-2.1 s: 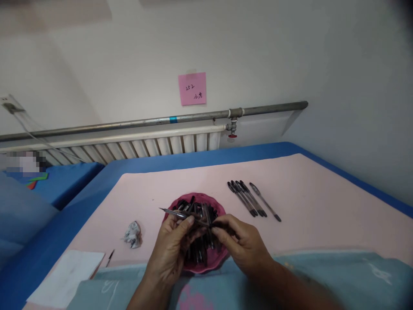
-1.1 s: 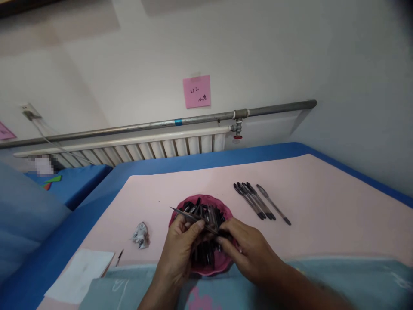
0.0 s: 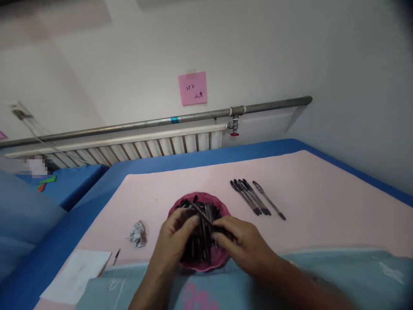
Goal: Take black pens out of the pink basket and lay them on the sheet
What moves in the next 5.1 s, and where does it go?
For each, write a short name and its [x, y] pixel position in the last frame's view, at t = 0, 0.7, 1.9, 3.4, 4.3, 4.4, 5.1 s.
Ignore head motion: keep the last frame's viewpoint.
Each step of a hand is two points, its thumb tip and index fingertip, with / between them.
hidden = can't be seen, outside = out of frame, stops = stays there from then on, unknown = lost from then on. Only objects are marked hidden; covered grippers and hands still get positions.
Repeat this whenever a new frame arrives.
black pen: [210, 221] [218, 209] [215, 209] [201, 231] [218, 230] [220, 224] [212, 210]
left hand: [197, 217]/[198, 214] [168, 222]/[172, 222] [188, 252]/[189, 244] [176, 216]/[175, 214] [182, 213]/[184, 211] [175, 212]/[177, 212] [176, 222]/[178, 221]
right hand: [215, 232]/[212, 233] [221, 221]/[213, 215] [219, 223]/[212, 215] [216, 240]/[206, 235] [216, 234]/[207, 225] [218, 229]/[209, 220] [219, 225]/[209, 216]

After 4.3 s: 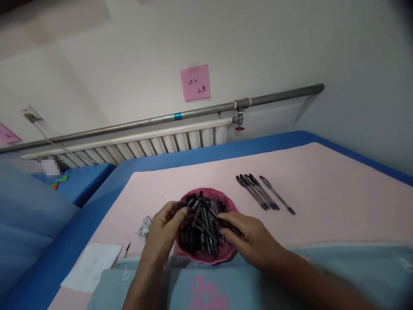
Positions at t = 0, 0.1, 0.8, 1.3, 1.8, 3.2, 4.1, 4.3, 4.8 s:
black pen: [225, 225] [228, 219] [219, 206] [219, 206] [221, 208] [219, 210] [220, 214] stops
left hand: [189, 208]/[190, 207] [182, 207]/[184, 208] [183, 218]/[185, 217] [188, 217]/[188, 214] [199, 231]/[200, 226] [197, 230]/[202, 222] [201, 219]/[204, 221] [201, 217]/[204, 220] [199, 215]/[202, 217]
right hand: [223, 228]/[214, 221] [225, 224]/[216, 215] [226, 220]/[216, 211] [226, 221]/[216, 211] [227, 222]/[217, 213] [226, 224]/[216, 215] [224, 226]/[215, 216] stops

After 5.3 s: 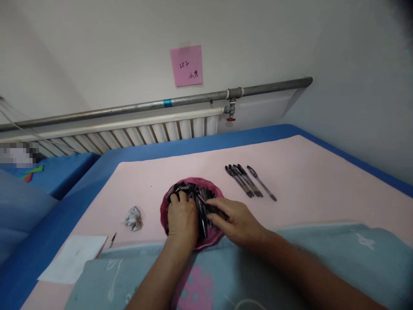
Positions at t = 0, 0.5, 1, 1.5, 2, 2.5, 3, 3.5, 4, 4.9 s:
black pen: [209, 206] [210, 207] [207, 212] [207, 213] [205, 214] [205, 214] [205, 214] [204, 213] [205, 213] [212, 208]
left hand: [188, 202]/[191, 201] [188, 201]/[191, 198] [174, 192]/[171, 189] [172, 193]/[170, 188] [177, 198]/[176, 192] [179, 196]/[176, 187] [180, 194]/[181, 194] [182, 196]/[181, 198] [182, 195]/[181, 195] [180, 208]/[177, 209]
right hand: [211, 215]/[202, 205] [211, 215]/[202, 206] [210, 218]/[201, 213] [210, 220]/[201, 214] [210, 220]/[202, 215] [210, 220]/[201, 216] [209, 220]/[201, 216] [209, 220]/[202, 216] [209, 220]/[201, 216] [211, 214]/[201, 210]

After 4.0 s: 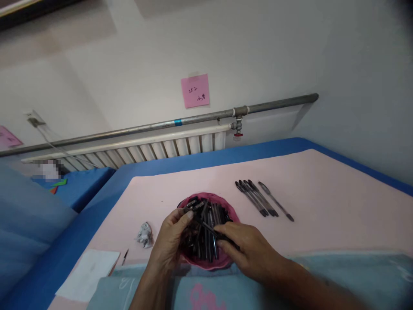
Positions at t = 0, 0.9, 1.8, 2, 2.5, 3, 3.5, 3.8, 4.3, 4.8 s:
black pen: [217, 232] [223, 228] [218, 237] [218, 237] [248, 186] [270, 189] [271, 197] [267, 197] stops
clear and black pen cap: hidden hidden [180, 211] [188, 214] [238, 172] [262, 178] hidden hidden hidden hidden
left hand: [193, 213]/[192, 213] [190, 226]/[188, 227] [176, 208]/[176, 210] [186, 211]/[185, 215] [197, 216]/[198, 214] [201, 223]/[203, 219] [204, 227]/[208, 222] [195, 221]/[197, 218] [193, 221]/[195, 220] [209, 223]/[204, 223]
right hand: [221, 241]/[213, 235] [223, 234]/[212, 229] [221, 243]/[212, 239] [221, 244]/[213, 240] [253, 198]/[248, 195] [276, 195]/[275, 200] [282, 201]/[278, 204] [275, 193]/[269, 195] [238, 212]/[231, 214] [232, 220]/[228, 222]

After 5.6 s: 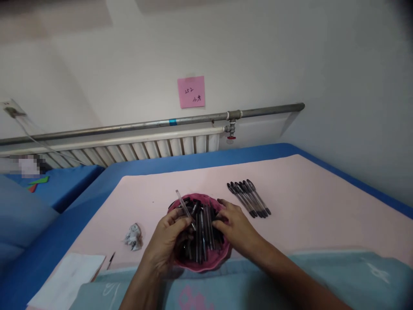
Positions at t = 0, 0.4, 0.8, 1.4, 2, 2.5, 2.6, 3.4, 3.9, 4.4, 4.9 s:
black pen with clear barrel: [186, 210] [185, 211] [204, 219] [205, 221] [208, 224] [202, 217] [196, 215] [184, 208] [188, 213] stops
black ink refill: hidden [231, 203] [249, 195] [248, 198] [248, 198] hidden hidden hidden hidden hidden hidden
left hand: [192, 217]/[192, 210] [192, 222]/[197, 214] [198, 228]/[206, 220] [195, 230]/[206, 222] [199, 235]/[210, 227] [198, 231]/[205, 220] [197, 226]/[201, 216] [190, 219]/[190, 211] [196, 220]/[196, 214] [202, 222]/[203, 213] [202, 221]/[203, 214]
right hand: [216, 219]/[216, 223] [226, 207]/[225, 211] [243, 198]/[241, 197] [239, 200]/[237, 201] [241, 199]/[240, 201] [232, 207]/[225, 204] [232, 212]/[225, 213] [225, 218]/[218, 218] [217, 232]/[212, 224] [216, 240]/[208, 226] [216, 238]/[211, 235]

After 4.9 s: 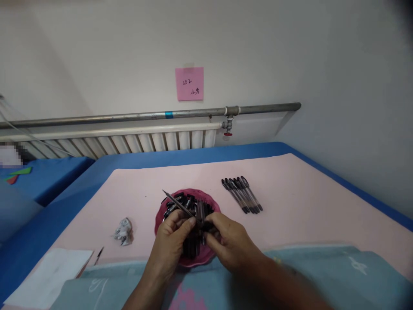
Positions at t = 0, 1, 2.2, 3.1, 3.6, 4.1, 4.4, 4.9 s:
black pen with clear barrel: [184, 209] [182, 210] [184, 212] [214, 216] [212, 217] [211, 217] [210, 218] [205, 228]
left hand: [196, 217]/[197, 209] [193, 215]/[194, 210] [196, 219]/[197, 216] [153, 204]/[155, 202] [155, 216]/[162, 213] [168, 218]/[174, 217] [174, 220]/[179, 213] [172, 205]/[172, 201]
right hand: [209, 233]/[205, 230] [206, 233]/[204, 224] [206, 235]/[200, 226] [211, 210]/[211, 217] [209, 214]/[209, 218] [209, 214]/[208, 219] [208, 215]/[207, 218] [204, 229]/[200, 231]

